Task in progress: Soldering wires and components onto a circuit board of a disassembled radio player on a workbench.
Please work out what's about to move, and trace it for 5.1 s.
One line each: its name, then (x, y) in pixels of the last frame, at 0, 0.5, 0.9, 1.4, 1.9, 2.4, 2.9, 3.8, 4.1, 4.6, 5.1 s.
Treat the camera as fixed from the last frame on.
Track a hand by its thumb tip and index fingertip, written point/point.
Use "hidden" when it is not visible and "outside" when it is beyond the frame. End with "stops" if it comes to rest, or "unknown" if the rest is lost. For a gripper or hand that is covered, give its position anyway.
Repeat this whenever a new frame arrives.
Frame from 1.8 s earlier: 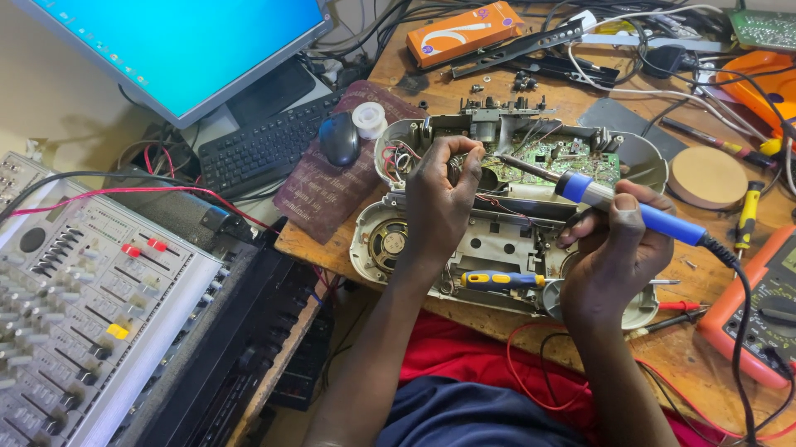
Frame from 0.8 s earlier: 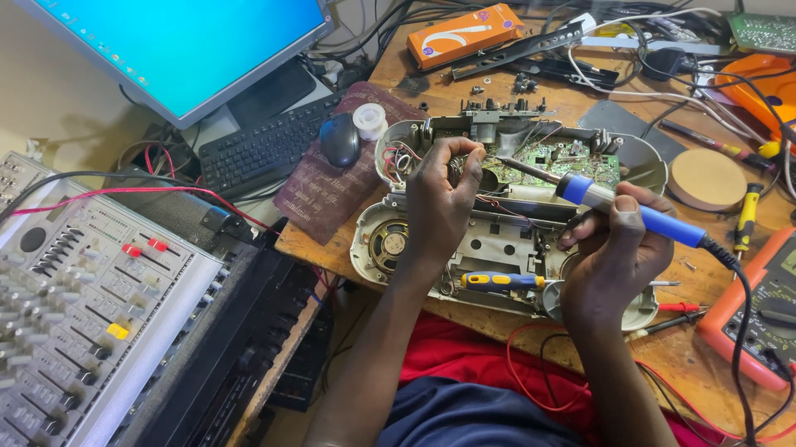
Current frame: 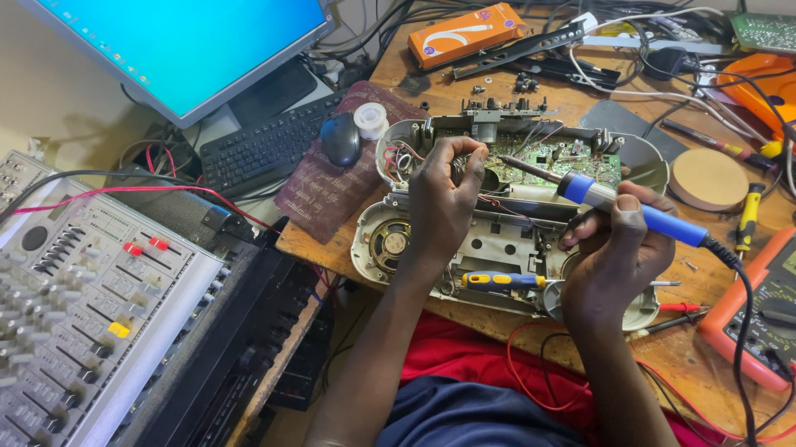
blue soldering iron: (604, 197) (605, 197) (614, 200) (606, 198) (605, 197) (632, 204) (641, 199) (639, 188) (654, 155) (640, 135) (672, 138)
grey cassette deck mechanism with motor: (501, 118) (501, 118) (501, 118) (501, 118) (501, 118) (501, 118) (501, 118) (501, 118) (503, 117) (507, 110) (518, 77)
left hand: (481, 152)/(479, 153) (479, 151)/(478, 151) (458, 150)/(459, 153) (477, 151)/(475, 153) (480, 151)/(476, 152) (459, 150)/(460, 153) (491, 211)/(486, 211) (454, 160)/(467, 149) (471, 143)/(482, 111) (480, 115)/(483, 108) (481, 69)/(489, 62)
right hand: (629, 200)/(620, 194) (628, 201)/(620, 194) (639, 203)/(630, 197) (629, 201)/(622, 193) (629, 200)/(621, 193) (653, 207)/(650, 199) (662, 210)/(658, 198) (659, 195)/(660, 185) (671, 162)/(674, 156) (656, 143)/(661, 131) (691, 144)/(697, 135)

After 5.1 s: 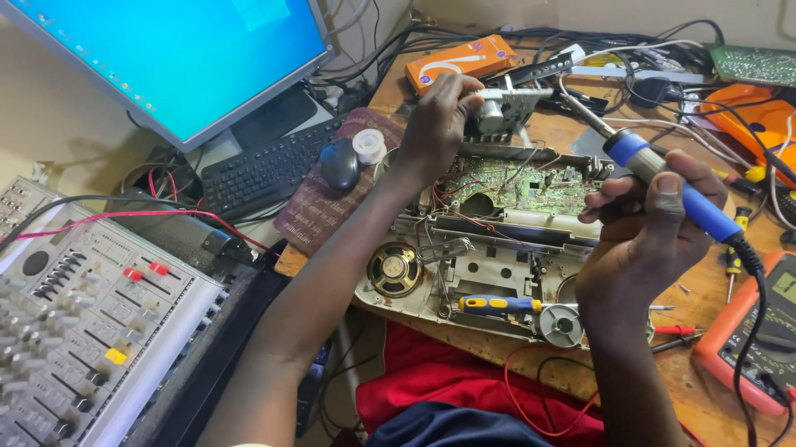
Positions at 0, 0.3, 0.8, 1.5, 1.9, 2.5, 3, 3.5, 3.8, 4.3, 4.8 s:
blue soldering iron: (652, 168) (661, 167) (683, 159) (538, 95) (523, 88) (560, 79) (552, 80) (515, 109) (497, 122) (551, 106) (584, 220)
grey cassette deck mechanism with motor: (507, 107) (513, 102) (528, 132) (513, 138) (510, 133) (513, 123) (514, 120) (504, 152) (499, 160) (509, 147) (509, 147)
thin twisted red and black wires: (485, 225) (485, 225) (485, 225) (485, 225) (485, 225) (485, 225) (481, 221) (476, 218) (472, 216) stops
left hand: (472, 100)/(480, 93) (477, 78)/(484, 71) (480, 108)/(489, 111) (471, 126)/(474, 131) (474, 121)/(477, 126) (478, 201)/(476, 179) (505, 205)/(509, 183) (464, 185)/(470, 176) (453, 179)/(455, 174) (454, 161)/(458, 162) (455, 161)/(459, 170)
right hand: (669, 174)/(675, 165) (680, 176)/(684, 165) (693, 173)/(707, 161) (501, 153)/(531, 92) (482, 135)/(519, 84) (502, 127)/(561, 70) (507, 123)/(551, 77) (494, 150)/(505, 105) (479, 173)/(490, 124) (523, 126)/(546, 98) (593, 228)/(595, 214)

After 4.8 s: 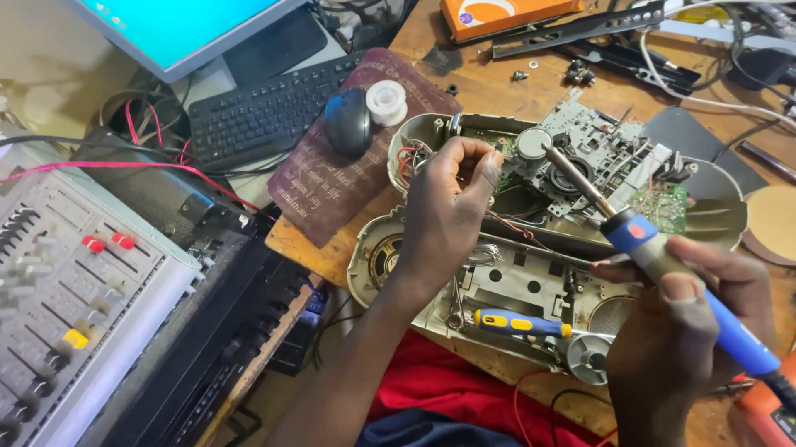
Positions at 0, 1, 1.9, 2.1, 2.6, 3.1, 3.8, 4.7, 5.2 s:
blue soldering iron: (659, 263) (602, 269) (686, 216) (672, 140) (599, 116) (605, 277) (607, 271) (622, 252) (622, 233)
grey cassette deck mechanism with motor: (587, 161) (587, 161) (587, 161) (587, 161) (561, 156) (586, 158) stops
left hand: (497, 157)/(499, 166) (501, 162)/(499, 172) (495, 152)/(497, 158) (486, 148)/(489, 152) (494, 158)/(495, 165) (500, 162)/(495, 174) (496, 161)/(492, 175) (487, 161)/(492, 160) (489, 164)/(474, 153)
right hand: (674, 284)/(674, 254) (605, 277)/(614, 268) (678, 232)/(701, 212) (620, 152)/(678, 123) (548, 149)/(599, 104) (603, 269)/(612, 256) (605, 269)/(618, 260) (619, 249)/(627, 240) (601, 214)/(626, 218)

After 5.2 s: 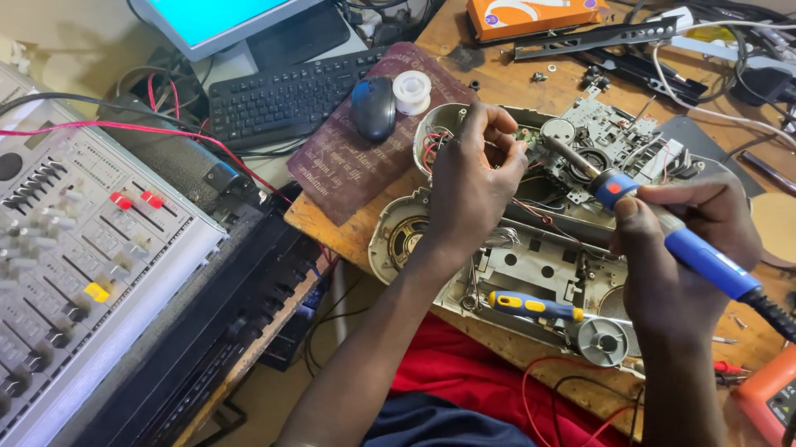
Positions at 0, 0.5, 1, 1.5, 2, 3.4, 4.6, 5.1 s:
blue soldering iron: (647, 214) (646, 210) (644, 211) (648, 207) (681, 197) stops
left hand: (519, 146)/(508, 134) (522, 146)/(509, 128) (522, 146)/(508, 129) (520, 147)/(508, 131) (522, 147)/(519, 149) (528, 152)/(518, 159) stops
right hand: (628, 195)/(650, 199) (626, 192)/(645, 195) (624, 192)/(639, 199) (631, 188)/(644, 194) (662, 173)/(677, 183) (660, 173)/(671, 183) (661, 173)/(669, 180) (669, 174)/(680, 182)

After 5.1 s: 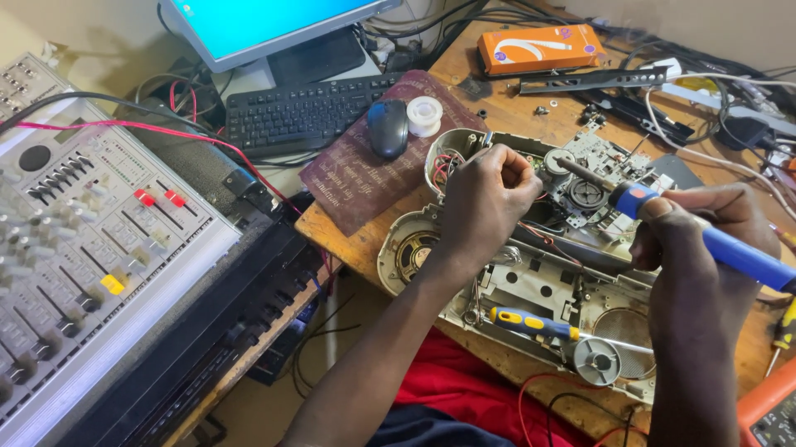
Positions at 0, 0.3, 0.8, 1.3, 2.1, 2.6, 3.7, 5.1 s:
blue soldering iron: (669, 219) (673, 219) (672, 219) (664, 222) (652, 220) (654, 220) (669, 222) (667, 226)
right hand: (658, 202)/(668, 210) (661, 203)/(675, 213) (661, 201)/(671, 209) (647, 205)/(654, 211) (635, 202)/(643, 212) (638, 203)/(645, 211) (653, 201)/(668, 216) (654, 208)/(655, 206)

